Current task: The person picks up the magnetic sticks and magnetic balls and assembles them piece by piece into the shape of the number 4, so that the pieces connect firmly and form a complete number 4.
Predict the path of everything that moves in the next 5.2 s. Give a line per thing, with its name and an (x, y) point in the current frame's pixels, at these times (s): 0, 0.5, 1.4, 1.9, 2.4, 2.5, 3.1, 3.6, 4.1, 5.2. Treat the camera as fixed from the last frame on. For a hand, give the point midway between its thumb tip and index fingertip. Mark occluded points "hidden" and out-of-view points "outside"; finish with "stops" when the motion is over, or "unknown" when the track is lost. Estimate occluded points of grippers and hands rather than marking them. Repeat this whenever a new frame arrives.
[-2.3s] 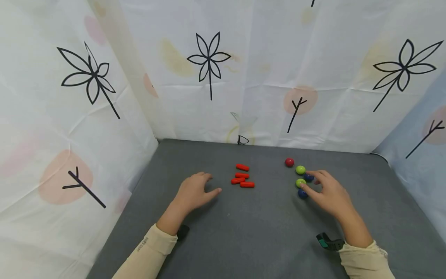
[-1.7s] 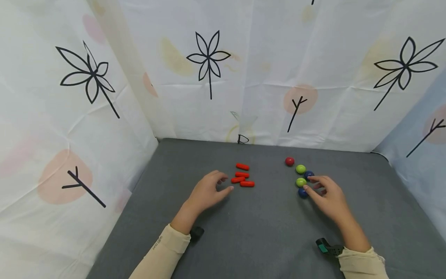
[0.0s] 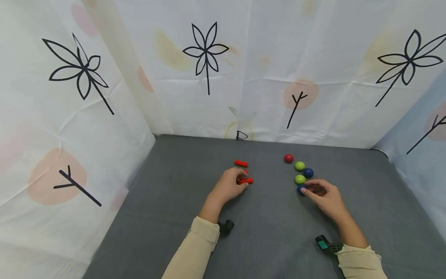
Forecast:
red magnetic stick: (246, 181) (245, 181) (246, 182) (246, 182) (247, 182) (247, 182) (251, 185) (255, 190) (257, 192) (260, 196)
blue magnetic ball: (302, 189) (303, 189) (303, 190) (303, 190) (303, 190) (303, 190) (297, 190) (283, 191) (274, 190) (270, 190)
left hand: (248, 181) (246, 182) (246, 185) (246, 185) (246, 184) (246, 184) (251, 188) (255, 192) (258, 195) (259, 198)
right hand: (305, 188) (305, 189) (304, 191) (304, 191) (304, 192) (304, 192) (298, 191) (283, 193) (274, 191) (270, 191)

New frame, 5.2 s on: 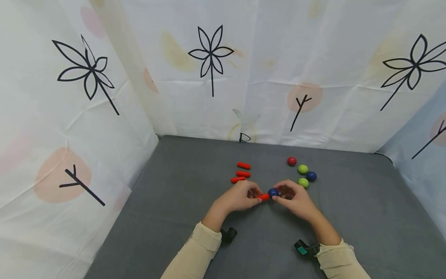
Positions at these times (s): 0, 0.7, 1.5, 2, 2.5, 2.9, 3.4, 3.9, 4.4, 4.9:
red magnetic stick: (263, 198) (261, 205) (259, 208) (259, 205) stops
blue magnetic ball: (273, 193) (269, 195) (263, 195) (260, 191) (259, 190) stops
green magnetic ball: (303, 183) (303, 183) (303, 183) (303, 183) (303, 183) (303, 183) (303, 183) (303, 183) (288, 186) (275, 197)
right hand: (273, 194) (270, 195) (269, 195) (283, 186) (304, 180) (309, 182) (306, 184) (304, 184) (290, 189) (277, 200)

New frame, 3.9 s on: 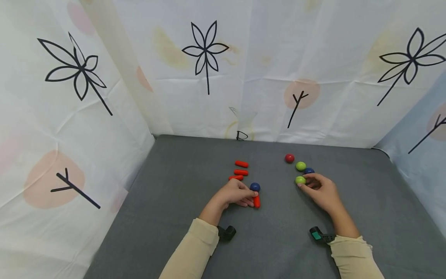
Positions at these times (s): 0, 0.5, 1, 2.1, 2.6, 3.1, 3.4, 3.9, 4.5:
green magnetic ball: (300, 181) (286, 184) (273, 196) (260, 213) stops
right hand: (302, 182) (288, 186) (274, 198) (261, 214) stops

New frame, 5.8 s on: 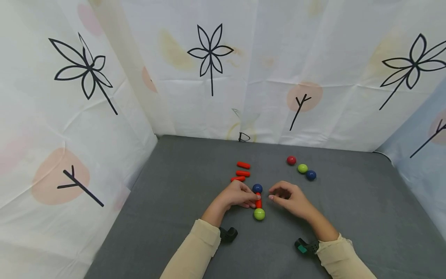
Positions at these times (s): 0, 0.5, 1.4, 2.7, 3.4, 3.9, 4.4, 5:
red magnetic stick: (244, 165) (244, 165) (244, 165) (246, 165) (261, 174) (271, 186) (275, 202) (274, 210)
right hand: (270, 196) (264, 177) (247, 166) (250, 167) (264, 176) (274, 190) (278, 205) (279, 212)

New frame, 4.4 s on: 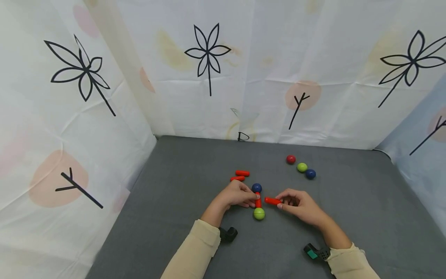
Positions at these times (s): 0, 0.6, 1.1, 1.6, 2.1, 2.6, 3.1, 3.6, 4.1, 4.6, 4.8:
red magnetic stick: (274, 201) (273, 209) (273, 213) stops
right hand: (278, 204) (278, 212) stops

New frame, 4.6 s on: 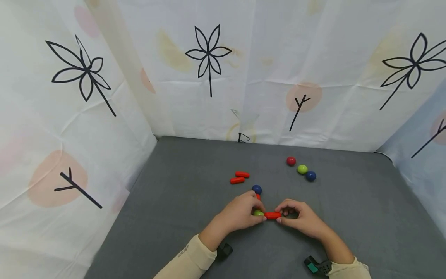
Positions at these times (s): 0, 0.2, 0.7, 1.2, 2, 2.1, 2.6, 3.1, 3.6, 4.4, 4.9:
blue magnetic ball: (311, 176) (311, 176) (311, 176) (311, 176) (311, 176) (311, 176) (311, 176) (311, 176) (309, 177) (310, 177) (307, 185)
right hand: (276, 216) (276, 216) (276, 216) (277, 215) (304, 183) (308, 179) (313, 171) (312, 171) (310, 174) (312, 175) (310, 183)

